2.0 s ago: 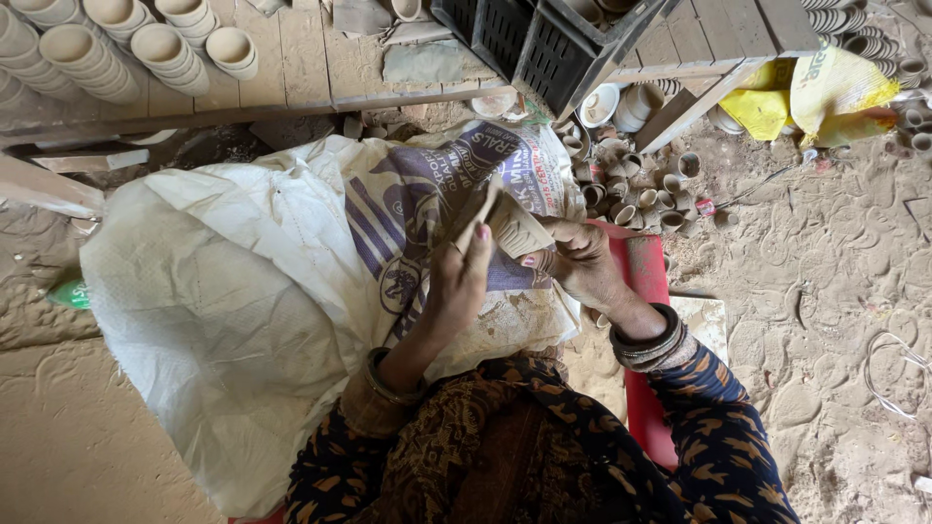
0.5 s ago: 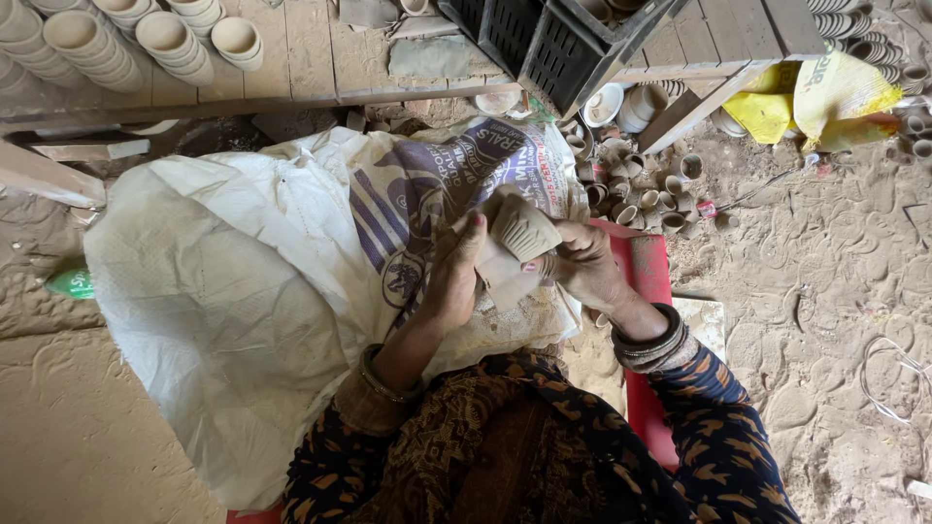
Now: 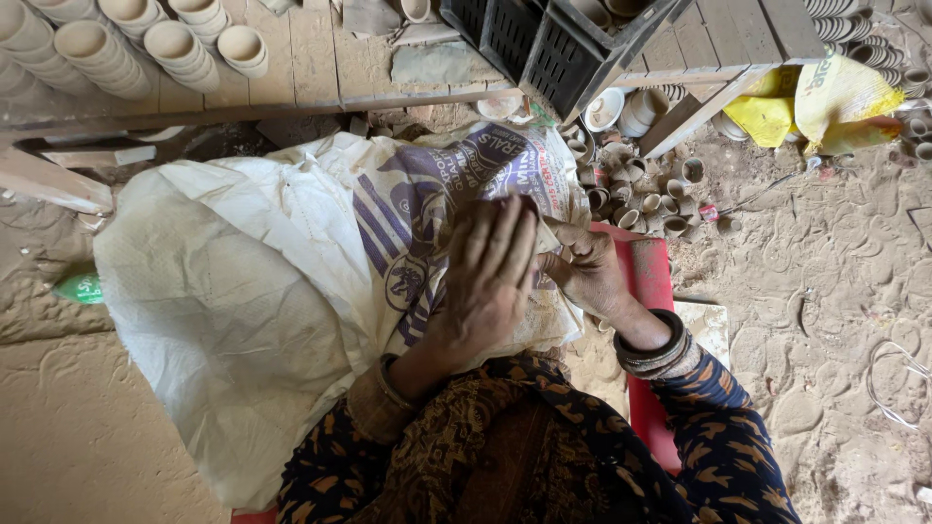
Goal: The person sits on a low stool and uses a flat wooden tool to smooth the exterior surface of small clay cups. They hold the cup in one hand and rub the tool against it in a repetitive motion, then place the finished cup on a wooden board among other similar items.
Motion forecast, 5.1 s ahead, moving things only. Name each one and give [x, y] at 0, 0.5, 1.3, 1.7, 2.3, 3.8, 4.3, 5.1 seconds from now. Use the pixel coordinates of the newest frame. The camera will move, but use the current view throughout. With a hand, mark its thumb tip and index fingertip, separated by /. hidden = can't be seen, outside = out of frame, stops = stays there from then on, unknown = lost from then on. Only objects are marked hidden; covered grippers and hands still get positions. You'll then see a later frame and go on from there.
flat beige smoothing tool: hidden hidden [493, 261] [510, 227] [474, 234] [510, 260] [501, 245] [490, 229]
left hand: [531, 256]/[520, 215] [532, 249]/[534, 216] [492, 234]/[511, 215] [516, 239]/[506, 197] [459, 225]/[484, 214] [466, 229]/[502, 240] [488, 229]/[500, 201] [463, 223]/[484, 209]
right hand: [533, 260]/[529, 226] [531, 264]/[526, 238] [525, 276]/[520, 245] [526, 264]/[520, 241] [571, 223]/[551, 210] [522, 260]/[510, 256] [523, 264]/[516, 246] [516, 267]/[505, 251]

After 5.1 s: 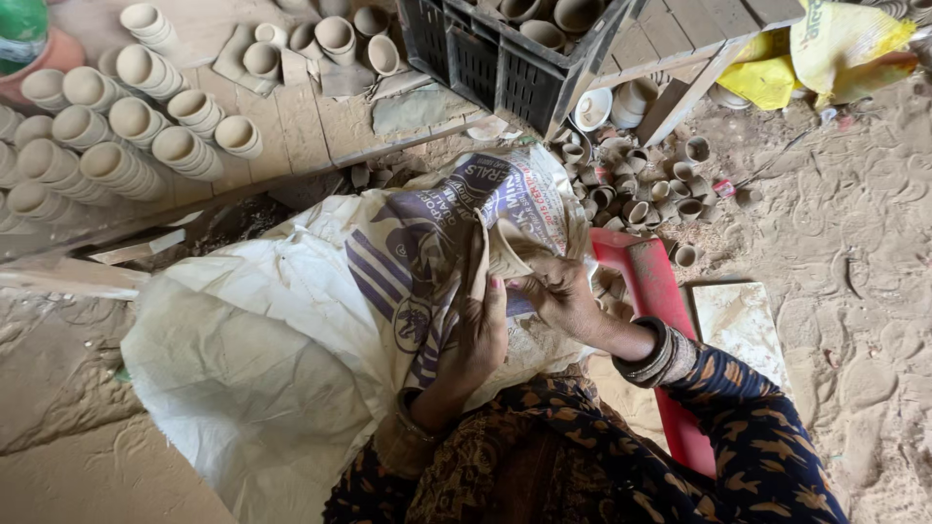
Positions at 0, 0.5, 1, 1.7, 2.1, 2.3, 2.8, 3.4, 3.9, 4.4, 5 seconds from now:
small clay cup: [508, 250] [478, 299] [514, 224] [491, 271] [490, 254] [515, 226] [538, 184] [319, 130] [247, 141] [255, 128] [255, 128]
flat beige smoothing tool: [479, 262] [470, 248] [486, 282] [462, 244] [455, 223] [438, 232] [245, 118] [200, 164] [228, 215] [259, 183] [292, 221]
left hand: [451, 263]/[471, 244] [437, 262]/[468, 243] [442, 275]/[461, 243] [499, 265]/[489, 232] [458, 231]/[456, 192] [404, 217]/[440, 195] [281, 112]/[307, 121] [160, 163]/[194, 158] [159, 216]/[207, 220] [265, 199]/[235, 187] [254, 208]/[291, 224]
right hand: [510, 294]/[495, 282] [513, 308]/[495, 291] [550, 244]/[530, 220] [518, 299]/[502, 285] [517, 284]/[508, 269] [552, 232]/[531, 227] [560, 178]/[529, 188] [360, 167]/[349, 156] [285, 185]/[268, 177] [376, 251]/[370, 250] [397, 242]/[375, 242]

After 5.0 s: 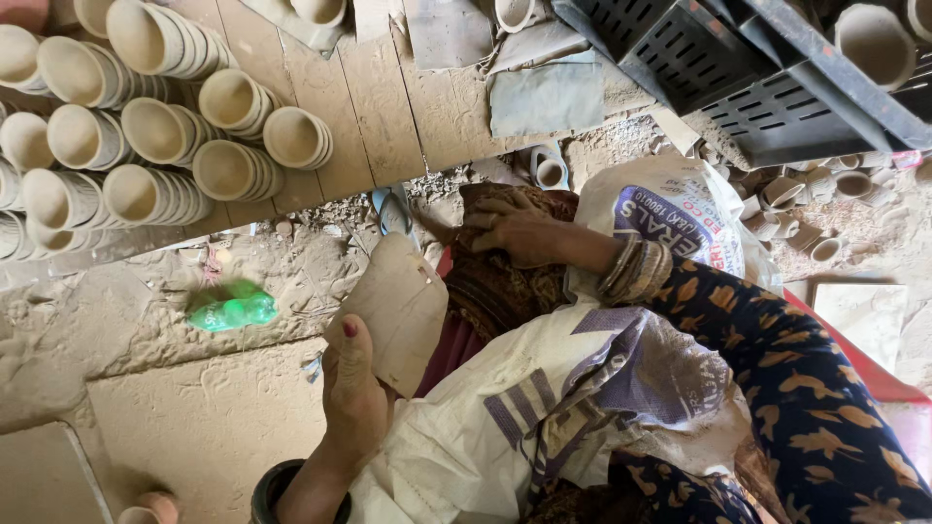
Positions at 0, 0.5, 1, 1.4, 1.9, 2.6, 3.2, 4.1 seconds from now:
flat beige smoothing tool: [392, 311] [393, 305] [398, 302] [407, 314] [397, 293] [406, 299] [399, 307] [418, 302]
small clay cup: [514, 10] [514, 10] [514, 10] [514, 10] [514, 10] [514, 10] [514, 10] [550, 75]
left hand: [338, 316]/[384, 296] [383, 337]/[361, 297] [352, 309]/[394, 286] [357, 308]/[405, 292] [356, 302]/[397, 279] [358, 310]/[397, 281] [363, 317]/[416, 300] [379, 287]/[428, 282]
right hand: [508, 248]/[477, 246] [523, 200]/[507, 189] [527, 195]/[506, 187] [512, 106]/[496, 74] [517, 203]/[502, 208] [483, 154]/[462, 113] [497, 93]/[479, 60] [598, 70]/[576, 68]

